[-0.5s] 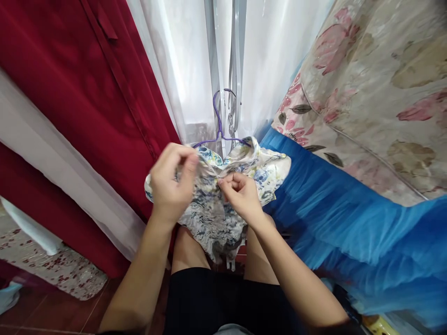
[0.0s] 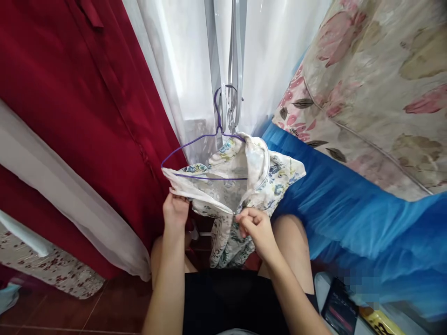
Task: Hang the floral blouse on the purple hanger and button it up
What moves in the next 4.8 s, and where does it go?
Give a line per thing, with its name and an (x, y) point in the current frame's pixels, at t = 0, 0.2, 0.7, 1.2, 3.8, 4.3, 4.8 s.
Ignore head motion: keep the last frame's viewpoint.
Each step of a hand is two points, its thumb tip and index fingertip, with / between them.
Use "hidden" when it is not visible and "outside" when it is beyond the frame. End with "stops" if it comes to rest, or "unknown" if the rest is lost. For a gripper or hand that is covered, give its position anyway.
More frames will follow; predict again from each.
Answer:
floral blouse: (236, 197) (239, 201) (243, 263) (284, 225) (118, 272) (224, 219) (224, 215)
purple wire hanger: (219, 149) (219, 149) (219, 149) (219, 149) (131, 195) (259, 152) (242, 141)
left hand: (174, 187)/(177, 188) (194, 193)/(196, 195) (265, 233)/(268, 227) (234, 247)/(225, 251) (186, 158)/(188, 168) unknown
right hand: (236, 217)/(240, 226) (249, 226)/(253, 238) (243, 248)/(235, 244) (312, 177)/(315, 175) (243, 220)/(235, 171) (301, 207)/(310, 165) (305, 184)/(302, 140)

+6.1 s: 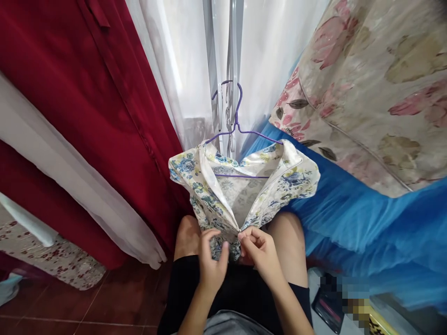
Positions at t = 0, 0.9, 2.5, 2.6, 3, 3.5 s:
floral blouse: (241, 195) (233, 190) (252, 241) (251, 241) (248, 238) (222, 206)
left hand: (221, 241)/(215, 233) (241, 220)/(245, 216) (254, 212)/(258, 214) (252, 211)/(256, 213) (219, 254)/(220, 256) (175, 175)/(177, 171)
right hand: (239, 232)/(242, 244) (246, 154)/(246, 162) (255, 220)/(243, 226) (249, 223)/(239, 229) (256, 208)/(252, 213) (251, 171)/(246, 166)

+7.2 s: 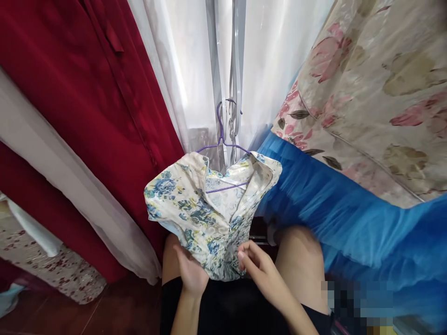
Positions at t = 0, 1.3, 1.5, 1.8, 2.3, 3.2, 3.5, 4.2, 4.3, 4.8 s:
floral blouse: (215, 212) (218, 201) (220, 201) (219, 204) (217, 198) (258, 252) (287, 266) (240, 215) (239, 212) (233, 199)
left hand: (196, 238)/(210, 225) (229, 245)/(232, 252) (229, 245)/(230, 251) (213, 195)/(214, 178) (141, 163)/(150, 166) (256, 240)/(256, 224) (262, 280)/(262, 282) (186, 221)/(185, 218) (178, 214)/(175, 211) (184, 149)/(189, 145)
right hand: (239, 252)/(236, 256) (222, 180)/(226, 189) (222, 168)/(226, 177) (224, 179)/(229, 188) (224, 202)/(231, 212) (246, 259)/(244, 262) (300, 244)/(296, 235) (253, 157)/(253, 159) (254, 160)/(254, 160) (254, 160)/(247, 162)

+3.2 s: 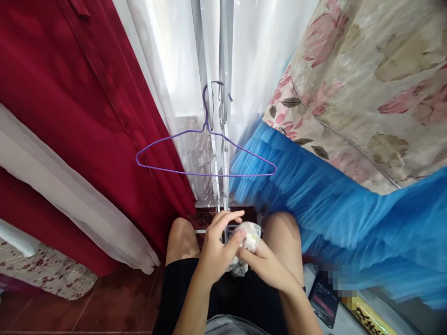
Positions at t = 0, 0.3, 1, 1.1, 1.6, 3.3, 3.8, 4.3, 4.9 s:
floral blouse: (246, 242) (273, 254) (229, 207) (228, 204) (222, 191) (219, 203) (216, 206) (219, 200) (242, 191)
purple wire hanger: (207, 151) (207, 151) (207, 151) (207, 151) (207, 151) (256, 142) (226, 143) (229, 144) (229, 144)
left hand: (244, 231)/(245, 215) (250, 267)/(250, 269) (173, 215)/(172, 211) (166, 207)/(163, 204) (168, 139)/(175, 134) unknown
right hand: (234, 250)/(232, 252) (287, 233)/(283, 225) (242, 147)/(243, 149) (244, 150)/(243, 151) (244, 150)/(237, 152) (288, 192)/(298, 175) (286, 181)/(291, 151) (228, 228)/(229, 240) (239, 225)/(242, 240)

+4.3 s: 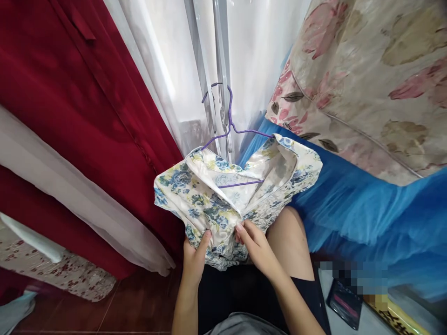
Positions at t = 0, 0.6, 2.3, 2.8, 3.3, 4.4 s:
floral blouse: (227, 200) (250, 190) (260, 192) (276, 225) (248, 251) (208, 199)
right hand: (238, 228)/(239, 240) (249, 225)/(252, 239) (280, 204)/(277, 209) (278, 213)/(265, 226) (240, 235)/(247, 241) (241, 176)/(250, 181)

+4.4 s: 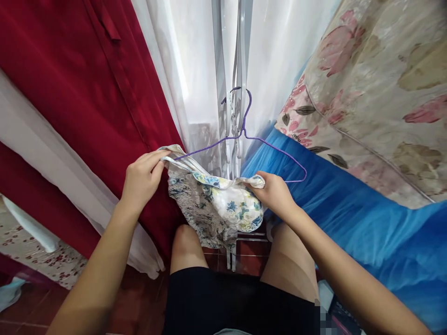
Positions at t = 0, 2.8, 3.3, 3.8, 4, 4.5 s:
floral blouse: (213, 203) hidden hidden (219, 214) stops
purple wire hanger: (242, 154) hidden hidden (232, 150) stops
right hand: (247, 183)/(256, 189) outside/(244, 267) unknown

